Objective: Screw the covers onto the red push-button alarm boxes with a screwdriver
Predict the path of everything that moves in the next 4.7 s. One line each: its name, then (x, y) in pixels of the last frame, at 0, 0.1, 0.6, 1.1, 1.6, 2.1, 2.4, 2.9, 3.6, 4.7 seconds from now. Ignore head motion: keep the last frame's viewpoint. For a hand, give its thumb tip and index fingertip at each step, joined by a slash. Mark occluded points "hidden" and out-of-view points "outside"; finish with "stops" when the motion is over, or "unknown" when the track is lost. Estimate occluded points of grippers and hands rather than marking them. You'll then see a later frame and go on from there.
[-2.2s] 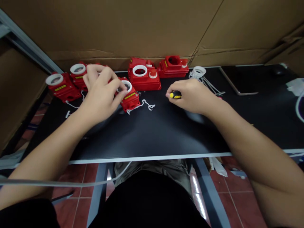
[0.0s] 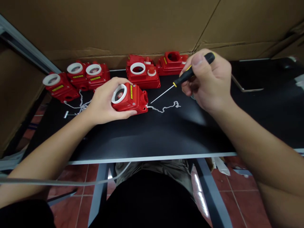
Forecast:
red alarm box with white ring: (130, 99) (130, 98) (129, 98) (129, 97) (128, 95) (126, 93) (124, 92) (128, 100) (128, 100) (126, 97)
black and yellow screwdriver: (183, 78) (183, 77) (181, 79) (182, 79) (184, 76) (187, 74) (187, 75) (175, 94) (174, 95) (172, 97)
left hand: (138, 114)/(130, 87) (139, 114)/(130, 87) (138, 114)/(129, 85) (138, 114)/(129, 85) (136, 108)/(127, 83) (133, 102)/(124, 78) (131, 99)/(123, 78) (136, 110)/(132, 90) (137, 111)/(132, 91) (135, 109)/(130, 88)
right hand: (176, 51)/(185, 72) (178, 51)/(186, 71) (176, 55)/(186, 72) (179, 51)/(186, 71) (187, 52)/(189, 70) (201, 53)/(195, 72) (198, 55)/(193, 70) (170, 86)/(185, 101) (167, 103)/(173, 97) (165, 99)/(169, 103)

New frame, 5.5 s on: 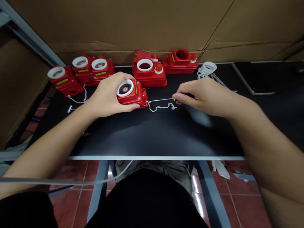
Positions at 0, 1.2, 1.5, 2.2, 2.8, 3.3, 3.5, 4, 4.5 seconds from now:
black and yellow screwdriver: (178, 99) (177, 101) (178, 100) (181, 92) (181, 87) (181, 87) (181, 87) (180, 87) (180, 90)
right hand: (166, 100)/(180, 105) (168, 103)/(171, 108) (168, 106)/(167, 105) (175, 99)/(166, 93) (173, 90)/(180, 81) (181, 74)/(182, 84) unknown

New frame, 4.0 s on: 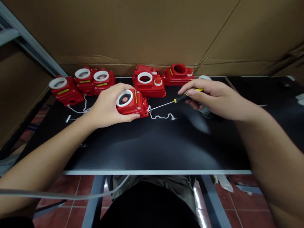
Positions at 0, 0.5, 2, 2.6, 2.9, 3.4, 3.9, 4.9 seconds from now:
red alarm box with white ring: (132, 103) (132, 104) (132, 104) (132, 110) (131, 110) (129, 111) (127, 107) (127, 107)
black and yellow screwdriver: (180, 99) (180, 102) (183, 104) (178, 109) (181, 109) (186, 109) (165, 120) (213, 81)
white string: (161, 118) (161, 118) (161, 118) (161, 118) (161, 118) (160, 120) (161, 122) (165, 124)
left hand: (140, 116)/(134, 95) (139, 116)/(134, 96) (140, 116)/(135, 95) (146, 123)/(148, 113) (147, 119)/(145, 119) (147, 117)/(143, 122) (151, 126)/(148, 129) (147, 121)/(148, 125)
right hand: (179, 94)/(178, 98) (181, 92)/(175, 101) (177, 110)/(177, 106) (173, 114)/(172, 109) unknown

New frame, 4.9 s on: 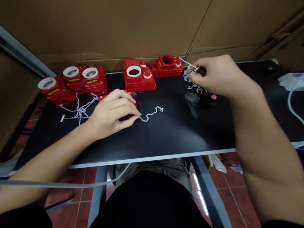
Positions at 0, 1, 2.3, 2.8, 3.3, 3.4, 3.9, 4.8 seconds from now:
red alarm box with white ring: (119, 102) (119, 102) (119, 102) (120, 104) (124, 104) (125, 106) (130, 110) (139, 119)
black and yellow screwdriver: (199, 70) (169, 93) (183, 83) (183, 80) (183, 76) (173, 86) (167, 90) (175, 80)
white string: (152, 114) (153, 106) (169, 92) (185, 79) hidden hidden hidden hidden
left hand: (139, 114)/(139, 117) (124, 104)/(134, 103) (120, 97)/(127, 98) (121, 100)/(124, 88) (120, 111)/(124, 96) (122, 113)/(125, 96) (131, 121)/(130, 103) (139, 132)/(142, 109)
right hand: (186, 80)/(184, 81) (159, 98)/(159, 98) (169, 94)/(171, 91) unknown

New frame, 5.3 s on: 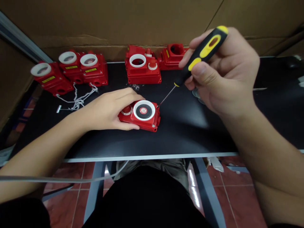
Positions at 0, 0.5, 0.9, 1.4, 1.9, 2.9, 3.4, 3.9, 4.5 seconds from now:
black and yellow screwdriver: (186, 72) (186, 72) (185, 72) (185, 74) (190, 81) (193, 90) (195, 87) (194, 92) (196, 88)
left hand: (141, 129)/(146, 105) (141, 128)/(146, 104) (142, 128)/(146, 105) (142, 129)/(146, 105) (142, 129)/(146, 105) (142, 131)/(148, 107) (140, 132)/(149, 110) stops
right hand: (187, 68)/(191, 49) (187, 68)/(191, 48) (186, 67)/(190, 48) (184, 73)/(189, 44) (206, 70)/(183, 70) (208, 87)/(198, 66) (219, 82)/(203, 50) (200, 100)/(198, 67) (205, 84)/(211, 58)

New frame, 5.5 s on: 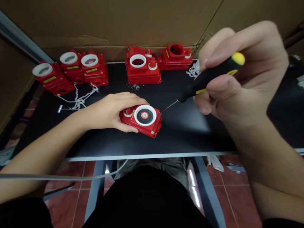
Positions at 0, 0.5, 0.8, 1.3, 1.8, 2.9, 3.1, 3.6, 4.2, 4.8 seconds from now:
black and yellow screwdriver: (194, 88) (190, 90) (189, 86) (189, 89) (194, 89) (187, 90) (186, 86) (190, 90) (189, 80) (191, 86)
right hand: (209, 90)/(217, 62) (195, 88)/(206, 54) (201, 83)/(207, 55) (196, 84)/(207, 50) (212, 83)/(210, 67) (185, 93)/(199, 49) (187, 88)/(197, 58) (210, 93)/(203, 66) (207, 67)/(208, 38) (205, 65)/(198, 30)

